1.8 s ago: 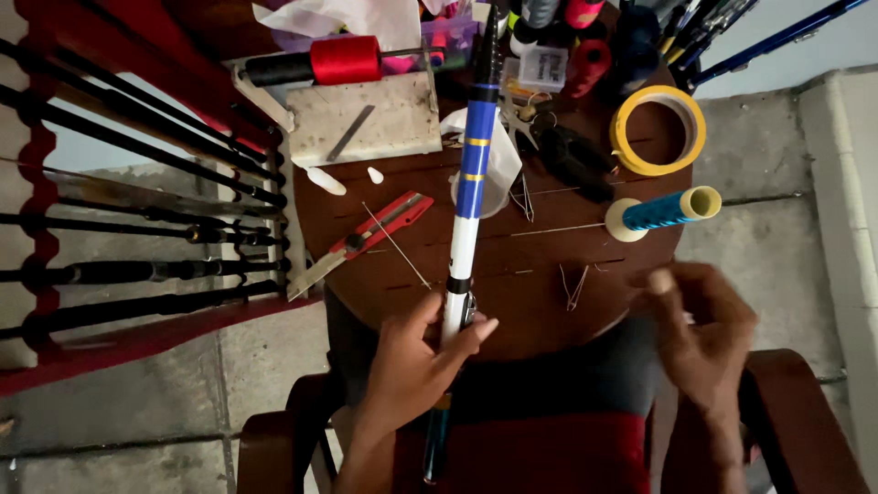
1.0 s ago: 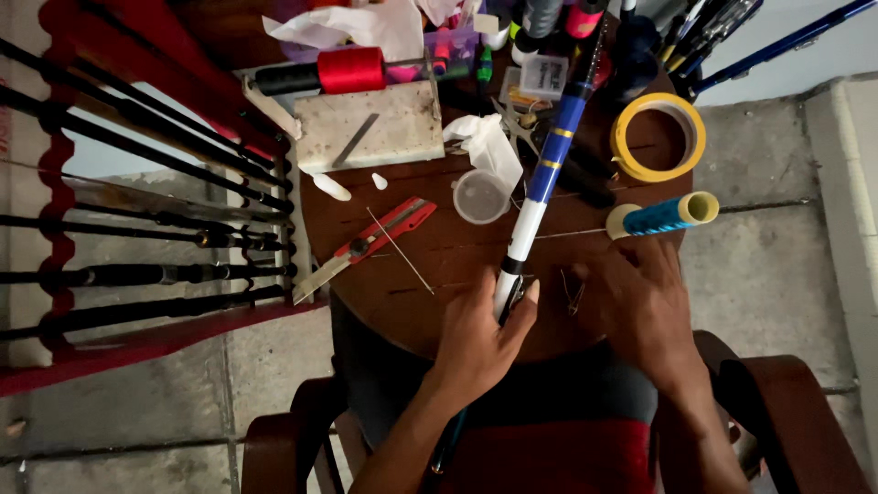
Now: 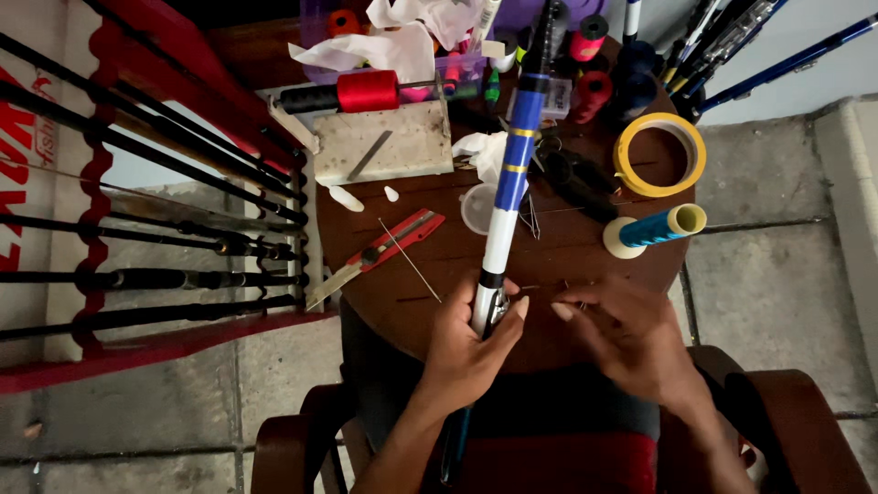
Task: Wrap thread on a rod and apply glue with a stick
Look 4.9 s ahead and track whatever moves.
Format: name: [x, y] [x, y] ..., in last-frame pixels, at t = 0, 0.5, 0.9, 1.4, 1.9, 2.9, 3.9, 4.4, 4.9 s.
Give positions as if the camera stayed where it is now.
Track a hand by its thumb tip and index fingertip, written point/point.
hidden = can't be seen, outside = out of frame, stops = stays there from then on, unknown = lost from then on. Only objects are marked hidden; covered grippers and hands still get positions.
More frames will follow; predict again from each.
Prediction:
blue and white telescopic fishing rod: [498, 244] [501, 245] [506, 243] [417, 255] [484, 262] [524, 263] [525, 263] [527, 259] [533, 262]
thin strand of thread: [538, 287] [538, 289] [553, 283] [532, 285] hidden hidden [539, 312] stops
left hand: [526, 305]/[512, 302] [536, 310]/[528, 272] [545, 305]/[541, 316] [465, 304]/[469, 310] [510, 318]/[499, 333] [532, 336]/[491, 286] [533, 334]/[493, 280] [537, 328]/[501, 280] [541, 329]/[502, 287]
right hand: [562, 313]/[560, 301] [569, 301]/[565, 284] [572, 288]/[563, 275] [603, 269]/[608, 273] [518, 329]/[494, 289] [561, 335]/[567, 323] [557, 330]/[560, 322] [565, 329]/[565, 321] [572, 329]/[576, 324]

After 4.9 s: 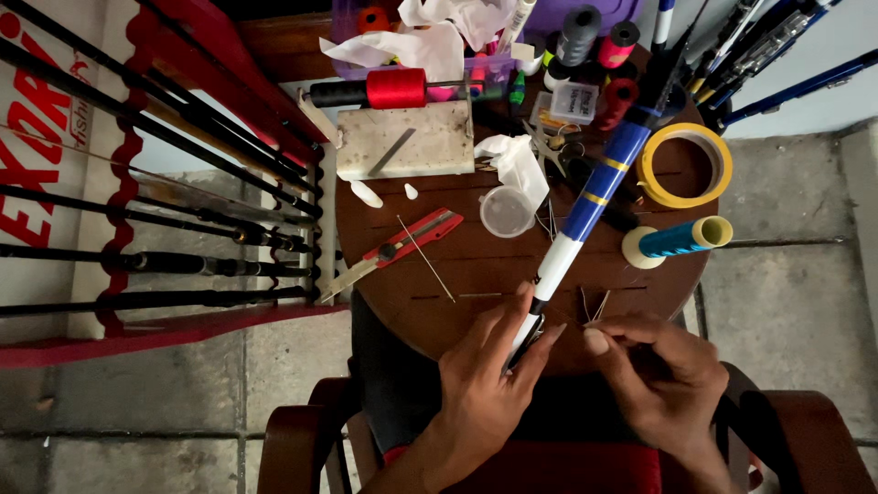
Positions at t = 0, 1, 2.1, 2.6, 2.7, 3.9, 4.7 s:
blue and white telescopic fishing rod: [556, 266] [573, 285] [595, 319] [601, 331] [601, 332] [510, 282] [449, 297]
left hand: [559, 333]/[524, 289] [572, 354]/[540, 305] [582, 391]/[569, 324] [594, 374]/[580, 340] [593, 374]/[576, 343] [509, 312]/[483, 294] [449, 325]/[438, 315]
right hand: [591, 335]/[595, 330] [600, 324]/[599, 322] [590, 341]/[592, 339] [602, 346]/[607, 342] [599, 346]/[605, 340] [547, 281]/[537, 266] [478, 251]/[461, 245]

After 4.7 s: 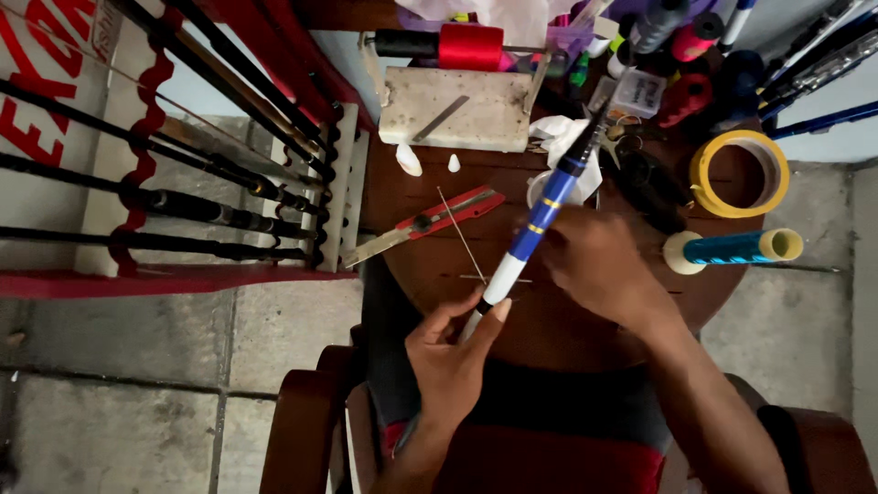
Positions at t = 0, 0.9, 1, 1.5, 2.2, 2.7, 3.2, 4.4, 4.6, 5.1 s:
blue and white telescopic fishing rod: [503, 279] [504, 287] [508, 285] [504, 261] [519, 249] [529, 244] [567, 231] [580, 233] [585, 226] [642, 260]
thin glue stick: [461, 235] [516, 194] [531, 199] [610, 231] [610, 228] [613, 229] [633, 285] [655, 315] [605, 295] [484, 218]
left hand: [502, 307]/[488, 295] [502, 313]/[488, 300] [505, 311]/[490, 298] [503, 287]/[488, 275] [517, 275]/[502, 263] [527, 273]/[511, 256] [555, 261]/[537, 241] [567, 264]/[548, 248] [569, 258]/[552, 239] [620, 286]/[606, 265]
right hand: [540, 234]/[523, 225] [526, 234]/[515, 224] [571, 227]/[561, 215] [625, 249]/[626, 248] [615, 243]/[619, 246] [617, 244]/[623, 256] [650, 311]/[658, 316] [667, 342]/[678, 338] [609, 315]/[610, 314] [475, 232]/[485, 234]

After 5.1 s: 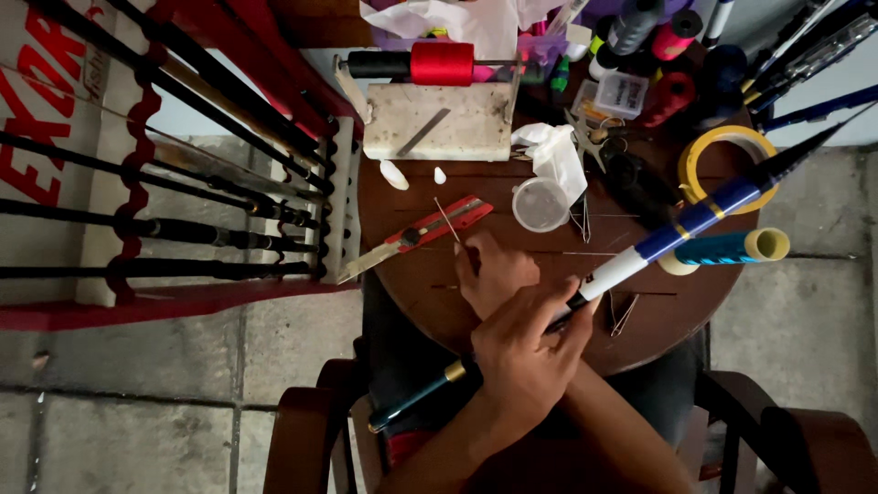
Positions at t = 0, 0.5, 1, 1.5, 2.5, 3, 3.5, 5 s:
blue and white telescopic fishing rod: [610, 273] [579, 254] [609, 263] [619, 274] [615, 269] [618, 258] [615, 259] [613, 266]
metal nail clipper: [621, 314] [621, 314] [632, 306] [648, 349] [642, 251] [634, 247] [631, 250] [640, 296]
left hand: [591, 299]/[575, 280] [562, 283]/[544, 263] [589, 297]/[557, 253] [600, 310]/[574, 265] [596, 292]/[586, 258] [594, 282]/[587, 250] [595, 282]/[588, 253] [604, 317]/[564, 266]
right hand: [458, 245]/[469, 247] [510, 336]/[518, 331] [608, 304]/[634, 297] [646, 350]/[642, 350] [652, 295]/[657, 232] [646, 286]/[648, 230] [643, 295]/[651, 237] [669, 264]/[614, 224]

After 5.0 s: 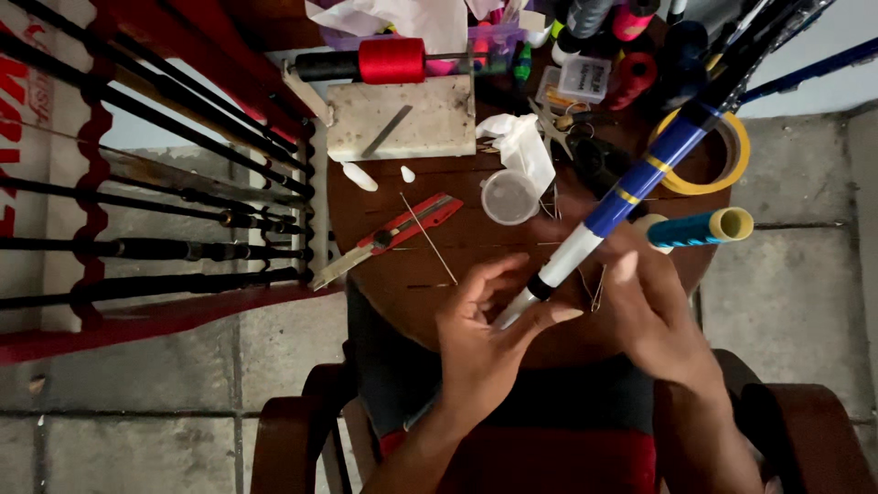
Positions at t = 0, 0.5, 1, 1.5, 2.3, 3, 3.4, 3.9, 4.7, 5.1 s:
blue and white telescopic fishing rod: [569, 257] [575, 255] [543, 248] [547, 256] [545, 258] [546, 261] [549, 258] [543, 268] [549, 267] [556, 272]
thin strand of thread: hidden hidden [549, 282] [554, 300] [555, 308] [560, 307] [566, 307] [562, 311] [570, 309] [574, 310]
left hand: [566, 309]/[526, 259] [546, 305]/[556, 296] [521, 292]/[533, 298] [526, 298]/[539, 304] [525, 302]/[533, 313] [530, 331]/[521, 323] [515, 313]/[544, 306] [532, 327]/[531, 331] [533, 326]/[507, 309] [527, 319]/[527, 313]
right hand: [617, 253]/[567, 214] [586, 230]/[570, 238] [576, 290]/[568, 292] [589, 311]/[584, 316] [584, 320]/[584, 326] [593, 316]/[591, 325] [596, 315]/[594, 321] stops

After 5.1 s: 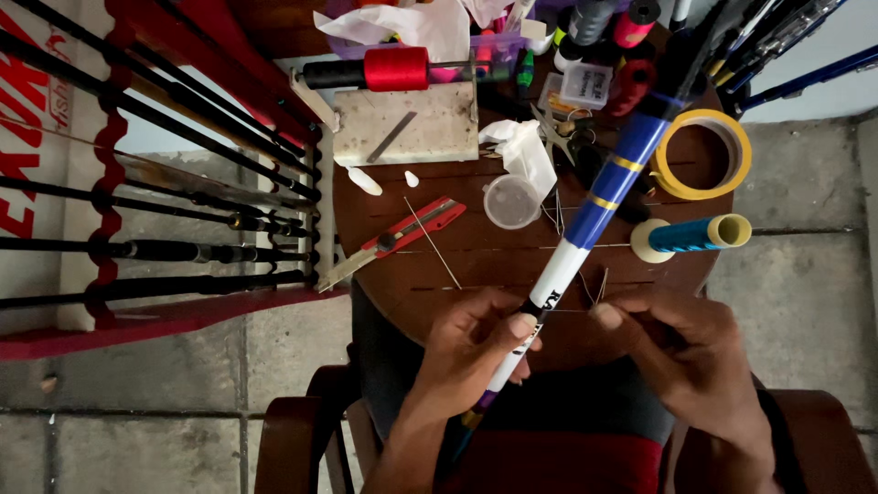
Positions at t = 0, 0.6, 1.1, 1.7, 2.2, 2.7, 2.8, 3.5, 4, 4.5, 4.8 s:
blue and white telescopic fishing rod: [558, 274] [560, 269] [568, 275] [546, 255] [460, 253] [314, 259] [356, 252] [520, 246] [533, 267] [529, 265] [531, 274]
thin strand of thread: [572, 310] [575, 308] [579, 311] [579, 286] [533, 304] [533, 304] [475, 302] [549, 302] [576, 310] [582, 310] [587, 315]
left hand: [529, 321]/[530, 315] [547, 325]/[534, 312] [540, 320]/[557, 320] [535, 289]/[551, 316] [453, 288]/[484, 306] [329, 294]/[379, 307] [359, 294]/[400, 303] [506, 289]/[525, 312] [524, 330]/[510, 314] [527, 334]/[515, 330] [508, 326]/[531, 331]
right hand: [601, 317]/[600, 323] [604, 318]/[603, 327] [599, 319]/[599, 329] [604, 297]/[614, 272] [800, 143]/[829, 124] unknown

